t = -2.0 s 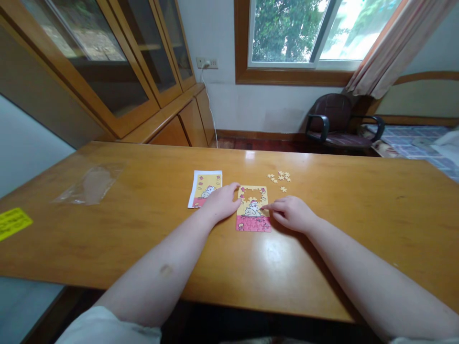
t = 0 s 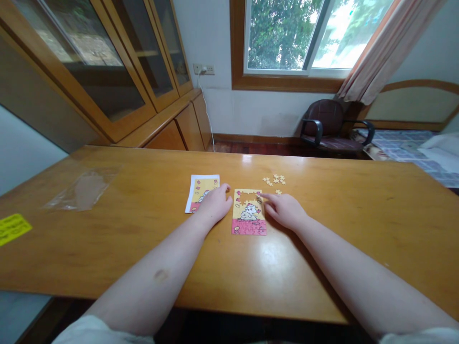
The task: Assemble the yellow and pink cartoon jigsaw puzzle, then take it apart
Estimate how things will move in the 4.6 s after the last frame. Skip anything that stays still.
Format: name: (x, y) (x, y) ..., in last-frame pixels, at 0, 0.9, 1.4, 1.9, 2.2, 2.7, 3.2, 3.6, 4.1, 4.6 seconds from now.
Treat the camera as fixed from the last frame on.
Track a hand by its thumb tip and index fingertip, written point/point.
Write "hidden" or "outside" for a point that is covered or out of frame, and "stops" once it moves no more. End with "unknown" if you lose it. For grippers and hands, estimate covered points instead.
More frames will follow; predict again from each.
small yellow jigsaw piece: (283, 182) (282, 184) (284, 184) (286, 185) (263, 199) (256, 209) (254, 207) (252, 203) (251, 199) (247, 199)
right hand: (268, 202)/(262, 195) (289, 186)/(282, 184) (286, 184)/(286, 184) (287, 185)/(287, 186) (266, 201)/(264, 199) (258, 208)/(257, 210) (256, 215)/(253, 214) (252, 219)/(248, 205) (250, 203)/(249, 201) (245, 212)/(243, 200)

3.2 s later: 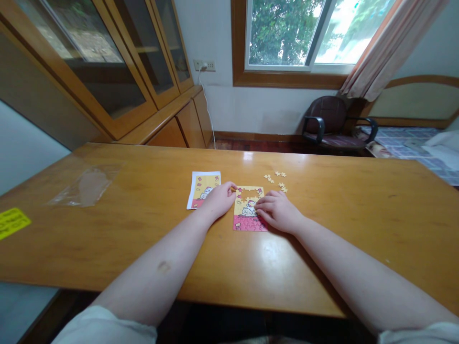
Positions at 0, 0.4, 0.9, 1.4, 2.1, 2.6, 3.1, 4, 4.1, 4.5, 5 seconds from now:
small yellow jigsaw piece: (255, 204) (253, 200) (252, 196) (248, 196) (249, 193) (251, 194) (251, 194) (248, 195) stops
right hand: (257, 212)/(254, 211) (253, 216)/(249, 202) (251, 200)/(250, 198) (246, 208)/(244, 197) (250, 194)/(250, 193) (251, 193)/(252, 195) (252, 193)/(253, 195) (249, 195)/(250, 196) stops

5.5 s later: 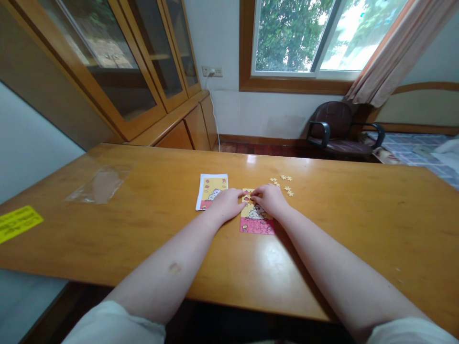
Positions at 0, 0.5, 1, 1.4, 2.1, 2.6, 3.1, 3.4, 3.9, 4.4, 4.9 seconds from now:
small yellow jigsaw piece: (283, 177) (283, 177) (283, 177) (282, 176) (283, 174) (255, 190) (251, 192) (251, 192) (250, 192) (250, 196) (263, 187)
right hand: (252, 197)/(251, 197) (257, 195)/(253, 198) (295, 176)/(288, 173) (283, 179)/(279, 179) (286, 180)/(281, 175) (257, 190)/(256, 189) (252, 192)/(251, 191) (252, 191)/(251, 191) (252, 191)/(250, 190) (252, 198)/(250, 198) (265, 188)/(262, 188)

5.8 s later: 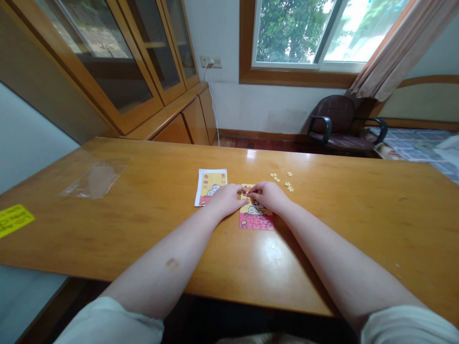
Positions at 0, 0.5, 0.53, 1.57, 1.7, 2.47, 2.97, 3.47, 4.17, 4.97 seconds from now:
small yellow jigsaw piece: (288, 184) (288, 184) (288, 184) hidden hidden (284, 183) (259, 184) (249, 189) (250, 191) hidden
left hand: (248, 200)/(247, 193) (247, 199)/(247, 191) (247, 198)/(247, 191) (246, 196)/(248, 193) stops
right hand: (251, 195)/(248, 195) (255, 191)/(250, 190) (256, 190)/(250, 189) (278, 180)/(275, 179) (288, 181)/(288, 180) (285, 187)/(284, 186) (259, 185)/(260, 185) (251, 187)/(250, 188) (255, 190)/(252, 191) (281, 175)/(279, 176)

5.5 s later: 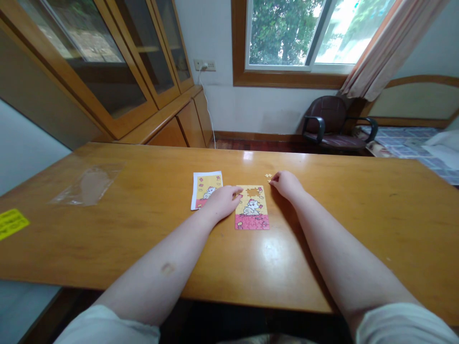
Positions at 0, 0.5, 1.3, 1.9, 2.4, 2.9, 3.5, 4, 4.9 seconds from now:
small yellow jigsaw piece: (270, 181) (252, 185) (250, 189) (249, 189) (253, 184) (246, 191) (245, 188) (250, 190) hidden
right hand: (271, 182)/(272, 182) (254, 186)/(251, 184) (252, 190)/(249, 189) (251, 191)/(249, 191) (255, 187)/(252, 186) (250, 193)/(246, 192) (247, 188)/(244, 187) (256, 183)/(254, 184) (255, 188)/(256, 194)

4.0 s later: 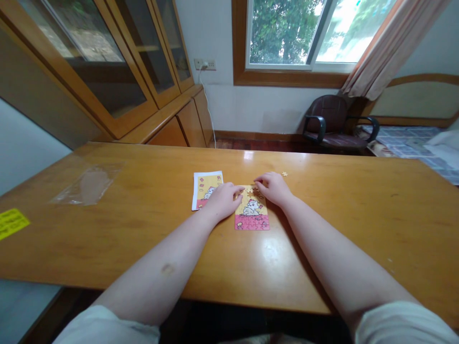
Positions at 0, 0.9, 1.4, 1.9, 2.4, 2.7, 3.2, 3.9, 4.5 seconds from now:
small yellow jigsaw piece: (285, 174) (285, 174) (285, 174) (285, 174) (285, 174) (284, 175) (279, 178) (257, 188) (252, 191)
right hand: (256, 183)/(254, 184) (255, 188)/(256, 194) (256, 188)/(255, 194) (255, 188)/(255, 194) (287, 167)/(281, 168) (286, 174)/(285, 173) (278, 179)/(279, 177) (257, 191)/(256, 192) (253, 192)/(253, 192)

